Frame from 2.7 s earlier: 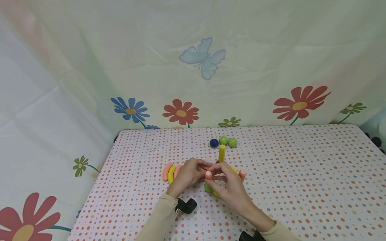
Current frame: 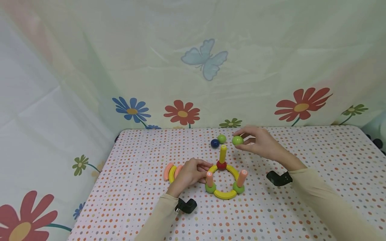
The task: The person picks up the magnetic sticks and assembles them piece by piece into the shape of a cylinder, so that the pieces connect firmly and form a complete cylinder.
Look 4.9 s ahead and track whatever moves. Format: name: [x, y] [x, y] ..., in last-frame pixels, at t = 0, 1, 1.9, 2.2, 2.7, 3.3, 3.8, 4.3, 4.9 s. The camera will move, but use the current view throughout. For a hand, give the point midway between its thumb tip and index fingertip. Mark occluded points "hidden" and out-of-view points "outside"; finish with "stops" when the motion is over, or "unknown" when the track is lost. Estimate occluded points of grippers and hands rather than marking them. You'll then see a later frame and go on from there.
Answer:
green magnetic ball: [237, 141] [224, 143] stops
green magnetic ball: [221, 139] [221, 139] [221, 139] [229, 143] [240, 149] [262, 151] [254, 153] [250, 163] [246, 168]
right hand: [244, 143] [229, 147] [232, 136] [230, 142] [245, 152] [266, 152] [258, 156] [253, 168] [250, 173]

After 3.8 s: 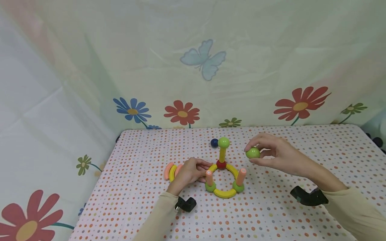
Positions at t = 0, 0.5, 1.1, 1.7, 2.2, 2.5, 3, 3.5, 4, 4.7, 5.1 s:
green magnetic ball: [253, 153] [248, 163] [245, 168] stops
dark blue magnetic ball: [214, 143] [214, 143] [214, 143] [214, 143] [214, 143] [214, 143] [214, 143] [213, 144] [196, 151] [209, 171] [210, 171]
left hand: [219, 170] [219, 170] [219, 170] [219, 170] [219, 170] [219, 170] [221, 143] [224, 145] [209, 155] [220, 177] [221, 175]
right hand: [257, 156] [252, 168] [249, 173] [249, 172] [247, 173] [254, 170] [254, 183] [244, 188] [243, 189] [243, 189] [250, 181]

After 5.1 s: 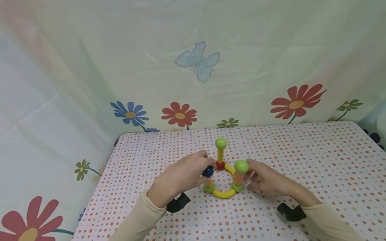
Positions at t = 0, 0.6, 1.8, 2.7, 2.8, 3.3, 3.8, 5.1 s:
pink curved magnetic stick: hidden hidden [185, 175] [206, 150] [207, 150] [206, 152] [206, 151] [208, 150]
left hand: [219, 176] [223, 176] [194, 175] [219, 149] [220, 148] [217, 147] [217, 147] [213, 177]
right hand: [249, 181] [239, 143] [228, 146] [228, 145] [228, 145] [221, 157] [213, 174] [239, 161]

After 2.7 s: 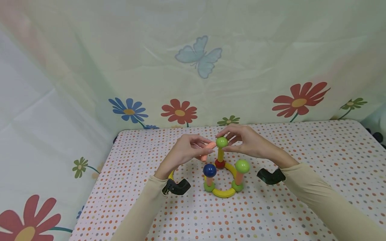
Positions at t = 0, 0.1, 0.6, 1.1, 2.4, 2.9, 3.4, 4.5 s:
green magnetic ball: [221, 142] [222, 143] [222, 142] [222, 142] [222, 142] [223, 142] [240, 150] [239, 172]
green magnetic ball: [242, 166] [242, 166] [242, 166] [242, 166] [242, 166] [242, 166] [234, 178] [207, 173]
dark blue magnetic ball: [209, 170] [209, 170] [209, 170] [207, 168] [207, 165] [207, 165] [209, 153] [221, 147]
pink curved magnetic stick: [207, 149] [207, 149] [206, 151] [206, 149] [208, 148] [208, 148] [223, 145] [235, 153]
pink straight magnetic stick: [209, 181] [209, 181] [209, 181] [209, 181] [209, 181] [207, 178] [208, 165] [217, 157]
left hand: [220, 148] [220, 147] [218, 146] [218, 146] [213, 176] [220, 181] [218, 171] [221, 162]
right hand: [229, 144] [229, 144] [222, 157] [214, 174] [240, 160] [233, 164] [242, 172] [253, 172]

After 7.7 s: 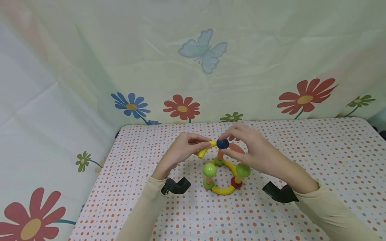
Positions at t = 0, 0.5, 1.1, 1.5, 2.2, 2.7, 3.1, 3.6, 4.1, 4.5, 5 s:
green magnetic ball: [243, 169] [243, 169] [243, 169] [243, 169] [243, 169] [239, 174] [216, 179] [202, 171] stops
green magnetic ball: [209, 170] [208, 170] [207, 167] [207, 167] [207, 167] [204, 161] [207, 147] [220, 146] stops
dark blue magnetic ball: [223, 143] [223, 142] [223, 142] [223, 142] [223, 143] [229, 143] [239, 156] [238, 175] stops
pink curved magnetic stick: [238, 149] [238, 149] [238, 149] [238, 149] [239, 151] [242, 156] [235, 174] [219, 183] stops
yellow curved magnetic stick: [205, 147] [206, 149] [207, 149] [208, 149] [208, 149] [212, 145] [224, 144] [237, 155] stops
pink curved magnetic stick: [167, 166] [167, 166] [167, 166] [167, 166] [167, 166] [167, 166] [167, 166] [167, 166] [168, 164] [169, 163] [173, 160]
pink straight magnetic stick: [220, 154] [220, 154] [220, 154] [220, 154] [221, 154] [226, 154] [234, 165] [236, 185] stops
yellow magnetic ring base with balls and posts: [222, 177] [222, 177] [222, 177] [222, 177] [221, 179] [219, 178] [220, 177] [221, 182] [221, 186] stops
left hand: [219, 144] [219, 144] [218, 144] [208, 162] [222, 176] [218, 176] [217, 163] [226, 162] [198, 152] [178, 161] [184, 159]
right hand: [229, 151] [214, 175] [215, 170] [252, 133] [228, 158] [231, 162] [240, 172] [243, 191] [253, 148] [228, 147] [226, 149]

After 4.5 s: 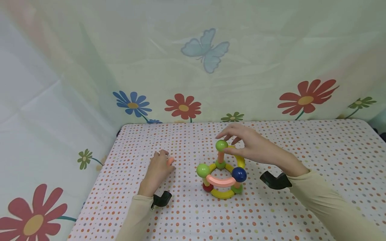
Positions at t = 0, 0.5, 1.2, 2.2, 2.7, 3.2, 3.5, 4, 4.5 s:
pink curved magnetic stick: [170, 161] [174, 159] [205, 150] [204, 153] [209, 147] [209, 146] [207, 150] [207, 150] hidden
left hand: [179, 160] [185, 158] [217, 148] [219, 146] [219, 146] [219, 145] [212, 146] [219, 180] unknown
right hand: [229, 146] [227, 149] [228, 148] [220, 159] [211, 173] [211, 171] [232, 154] [250, 180] unknown

